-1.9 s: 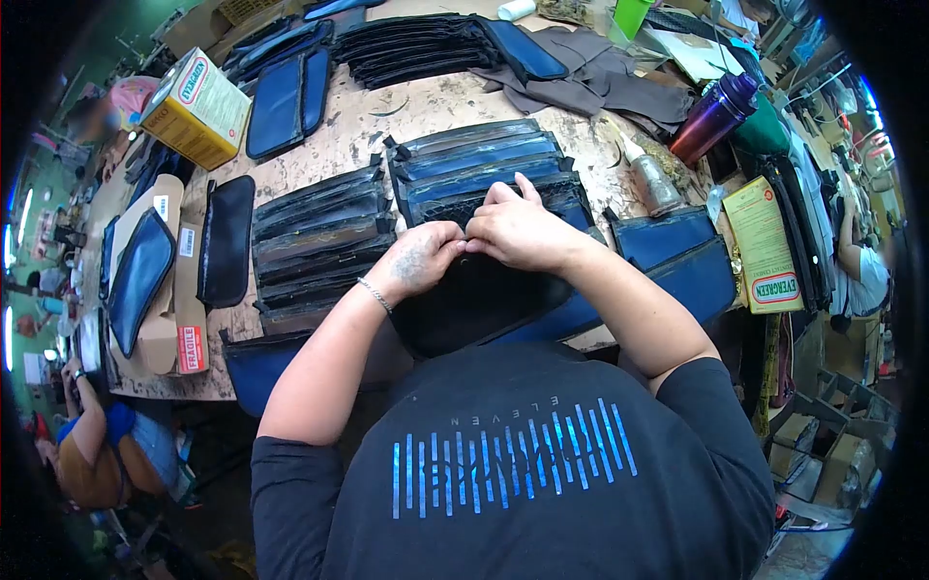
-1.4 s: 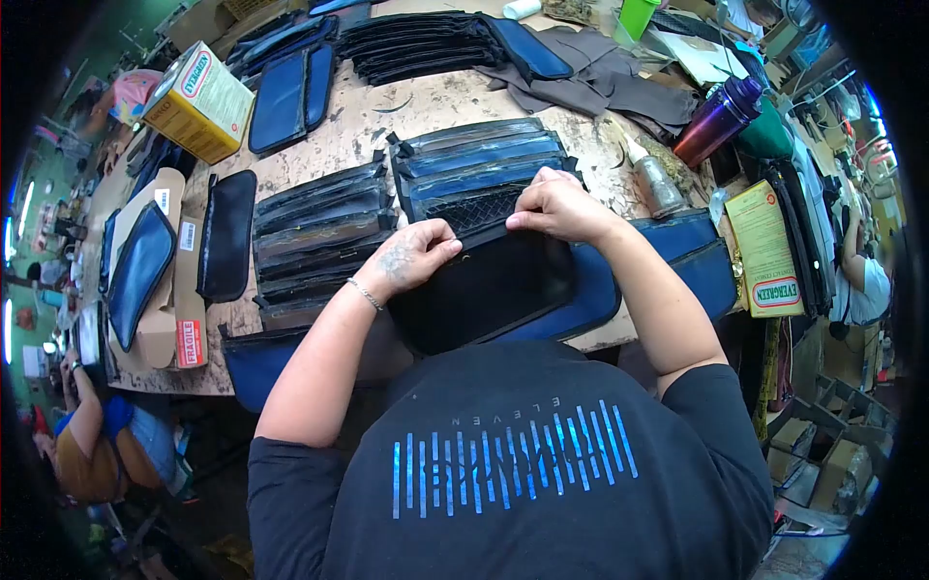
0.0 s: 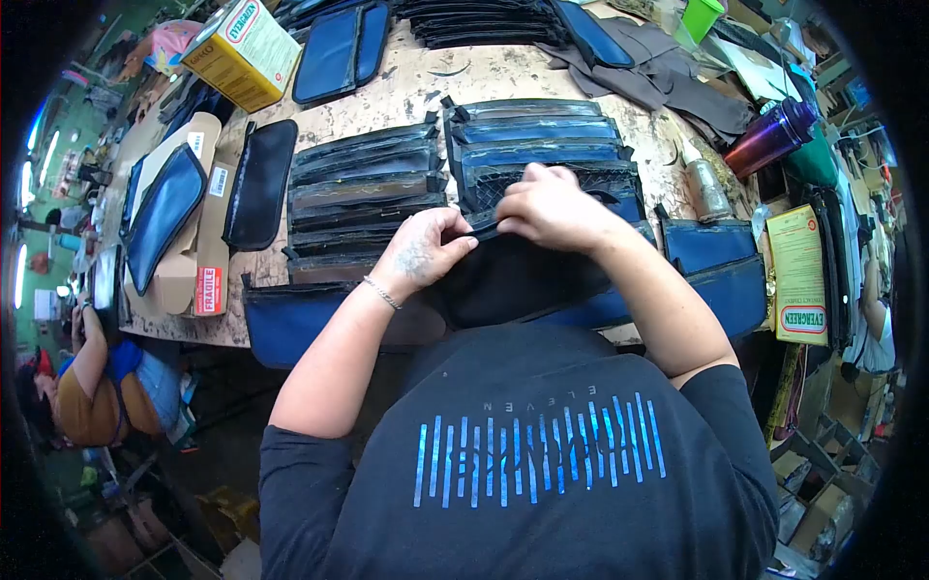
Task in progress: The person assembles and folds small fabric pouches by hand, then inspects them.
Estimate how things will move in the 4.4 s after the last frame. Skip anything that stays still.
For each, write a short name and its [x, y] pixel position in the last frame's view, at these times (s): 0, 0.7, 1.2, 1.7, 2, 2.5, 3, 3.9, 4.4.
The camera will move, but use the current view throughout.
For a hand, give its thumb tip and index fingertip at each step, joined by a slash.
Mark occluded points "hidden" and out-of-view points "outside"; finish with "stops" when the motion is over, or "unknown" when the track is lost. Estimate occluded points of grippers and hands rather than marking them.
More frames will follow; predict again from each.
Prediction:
blue and black zipper pouch with woven interior: [523, 275] [520, 280] [524, 283] [525, 287] [524, 292] [541, 264] [592, 269] [558, 225] [563, 223]
left hand: [474, 245]/[464, 240] [452, 244]/[468, 242] [454, 264]/[465, 236] [457, 272]/[460, 256] [446, 269]/[456, 257] [488, 190]/[539, 154] [575, 263]/[561, 241] [551, 255]/[558, 233] [548, 289]/[545, 275]
right hand: [506, 230]/[509, 221] [506, 253]/[508, 239] [477, 248]/[494, 245] [484, 254]/[490, 247] [477, 269]/[492, 261] [586, 223]/[573, 203] [638, 225]/[632, 236] [595, 278]/[608, 260] [590, 286]/[600, 267]

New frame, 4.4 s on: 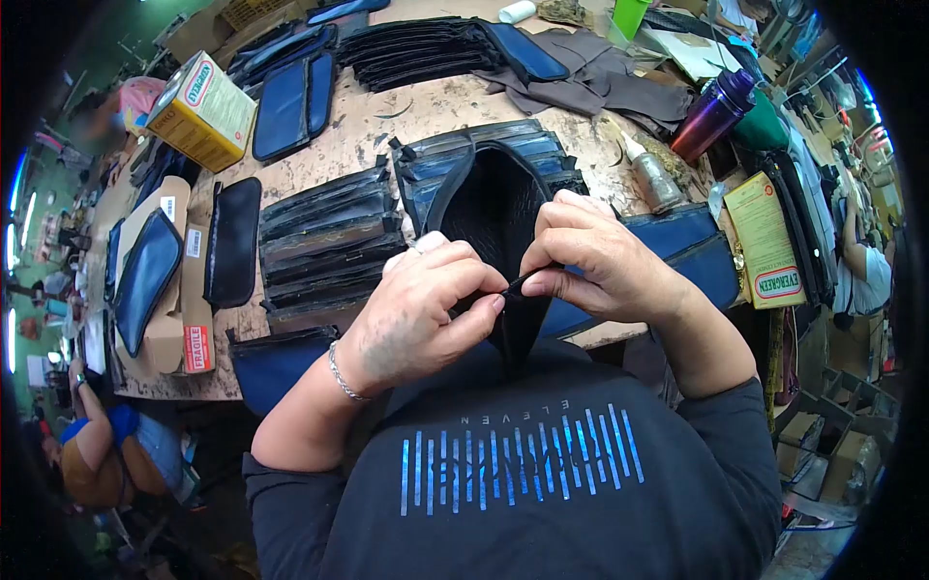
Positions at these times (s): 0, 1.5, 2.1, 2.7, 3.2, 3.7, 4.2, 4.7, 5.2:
blue and black zipper pouch with woven interior: [496, 244] [509, 292] [502, 284] [513, 269] [540, 252] [505, 299] [530, 274] [472, 265] [491, 286]
left hand: [492, 306]/[489, 294] [455, 446]/[461, 442] [498, 415]/[496, 415] [572, 373]/[567, 364] [563, 378]/[561, 371] [514, 200]/[482, 240] [503, 260]/[509, 241] [499, 236]/[472, 245] [447, 274]/[439, 263]
right hand: [532, 296]/[539, 278] [593, 220]/[591, 225] [566, 224]/[555, 208] [561, 229]/[564, 201] [555, 206]/[555, 164] [534, 239]/[504, 211] [579, 226]/[544, 218] [528, 232]/[524, 224] [534, 234]/[534, 228]

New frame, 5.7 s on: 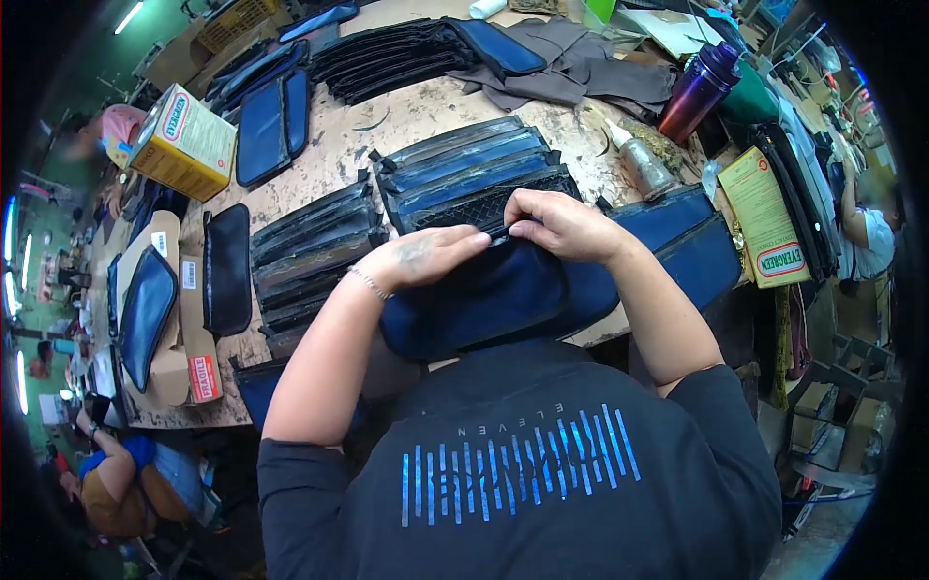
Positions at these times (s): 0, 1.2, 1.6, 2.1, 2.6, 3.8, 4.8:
blue and black zipper pouch with woven interior: [473, 294] [492, 288] [484, 287] [491, 292] [491, 299] [503, 288] [485, 280]
left hand: [482, 239]/[468, 246] [494, 244]/[485, 247] [469, 240]/[467, 251] [457, 248]/[452, 252] [462, 254]/[456, 252] [433, 276]/[438, 269] [396, 271]/[392, 271]
right hand: [514, 232]/[516, 225] [522, 228]/[510, 209] [513, 232]/[510, 222] [483, 239]/[492, 235] [471, 259]/[475, 250] [496, 246]/[499, 241] [511, 214]/[524, 213]

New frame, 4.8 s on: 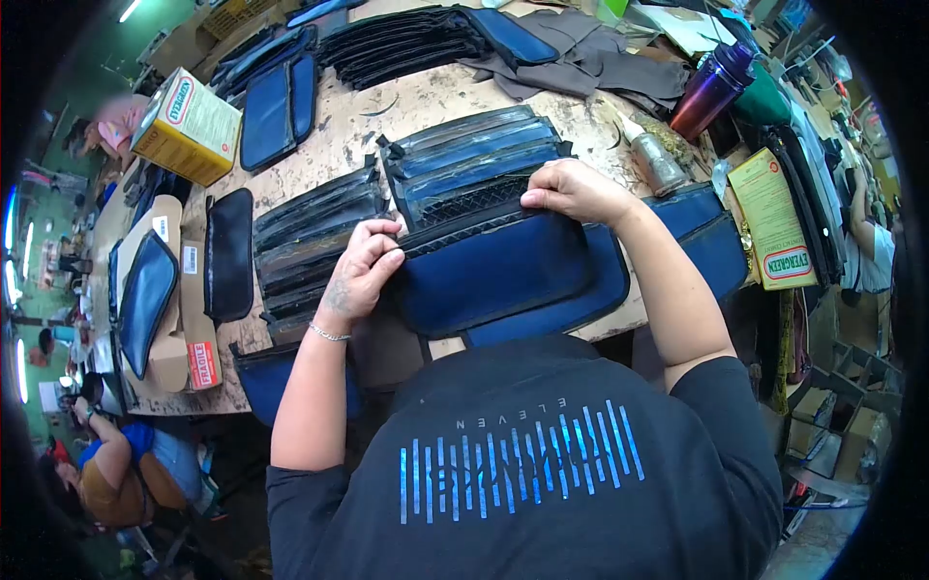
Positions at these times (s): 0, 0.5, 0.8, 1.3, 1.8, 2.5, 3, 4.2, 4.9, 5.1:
blue and black zipper pouch with woven interior: [493, 270] [497, 271] [496, 270] [492, 243] [484, 256] [481, 273] [483, 214] [486, 234] [495, 248] [496, 251]
left hand: [402, 258]/[398, 258] [399, 281]/[383, 283] [403, 278]/[391, 282] [408, 267]/[397, 243] [393, 285]/[379, 251] [385, 290]/[377, 259] [349, 222]/[318, 148] [490, 181]/[484, 199] [501, 201]/[487, 155] [484, 200]/[470, 165]
right hand: [522, 204]/[534, 203] [554, 219]/[575, 202] [549, 226]/[569, 209] [593, 197]/[581, 180] [602, 225]/[595, 195] [574, 257]/[569, 188] [564, 176]/[548, 151] [542, 158]/[514, 109] [509, 184]/[527, 126] [535, 205]/[541, 162]

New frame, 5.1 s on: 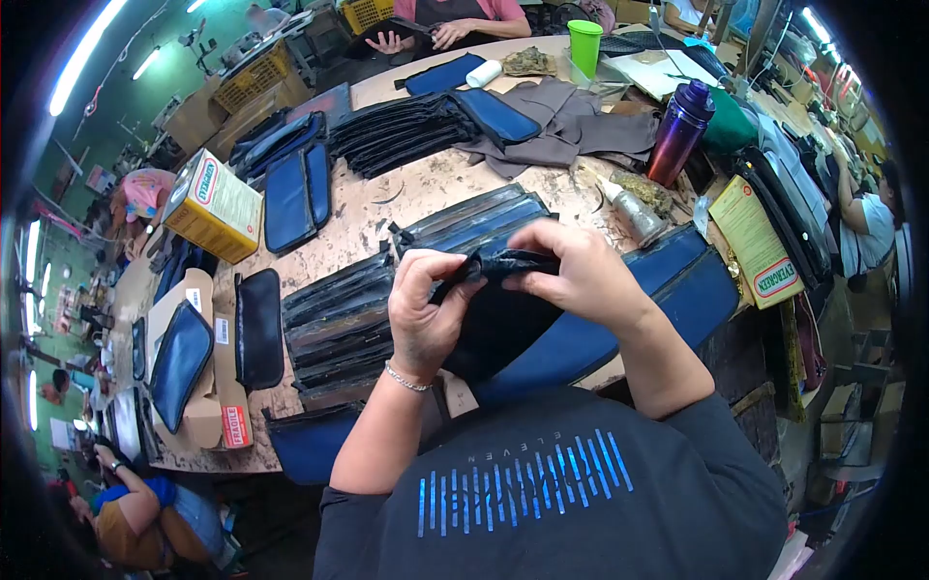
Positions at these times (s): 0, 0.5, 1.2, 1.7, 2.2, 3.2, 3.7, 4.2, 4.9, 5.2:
blue and black zipper pouch with woven interior: [501, 319] [535, 117] [532, 109] stops
blue zipper pouch with black trim: [309, 444] [309, 444] [309, 444] [309, 444] [320, 448] [249, 492] [549, 291] [482, 306] [571, 316] [527, 309]
left hand: [480, 281]/[465, 255] [424, 329]/[388, 292] [354, 353]/[349, 333] [557, 432]/[572, 346] [333, 425]/[324, 406] [195, 502]/[187, 483] [478, 290]/[485, 265] [556, 341]/[562, 313] [549, 321]/[570, 305] [572, 345]/[591, 329]
right hand: [520, 281]/[522, 245] [621, 100]/[613, 93] [610, 205]/[614, 217] [530, 297]/[470, 292] [583, 258]/[525, 257] [510, 406]/[493, 395] [553, 296]/[532, 267] [587, 282]/[574, 267] [594, 362]/[561, 290] [530, 287]/[522, 260]

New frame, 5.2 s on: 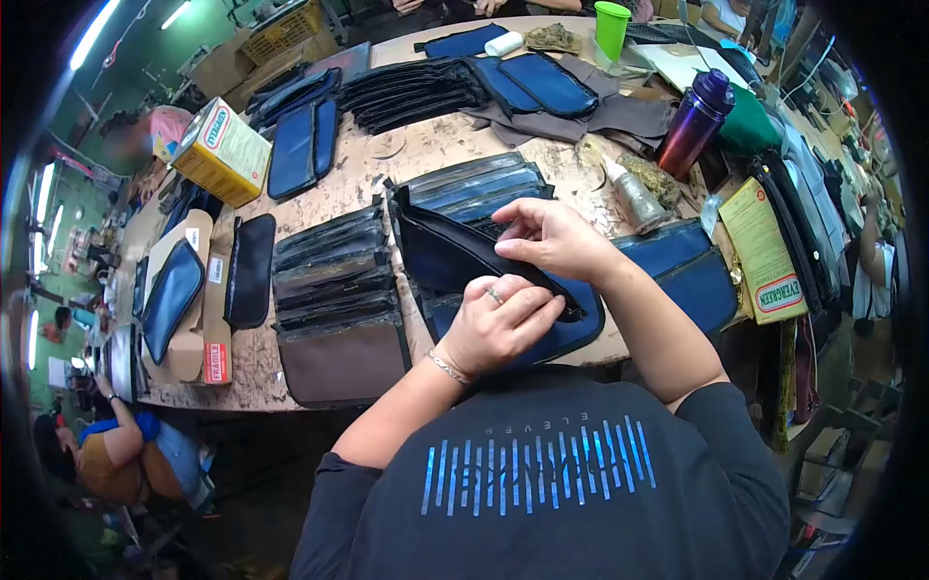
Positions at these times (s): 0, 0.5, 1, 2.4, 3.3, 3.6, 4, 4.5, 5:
blue zipper pouch with black trim: [472, 264] [495, 267] [494, 282] [529, 267] [518, 257] [539, 241] [561, 277] [530, 292] [542, 322]
left hand: [536, 317]/[558, 303] [539, 311]/[560, 300] [546, 326]/[570, 316] [504, 350]/[510, 333] [530, 332]/[529, 313] [527, 245]/[512, 216] [537, 269]/[518, 254] [537, 241]/[508, 259] [543, 298]/[518, 302]
right hand: [500, 250]/[498, 223] [572, 296]/[534, 254] [588, 296]/[555, 260] [569, 198]/[561, 193] [501, 184]/[495, 175] [574, 187]/[561, 163] [572, 285]/[558, 252] [551, 247]/[546, 246] [557, 292]/[553, 287]

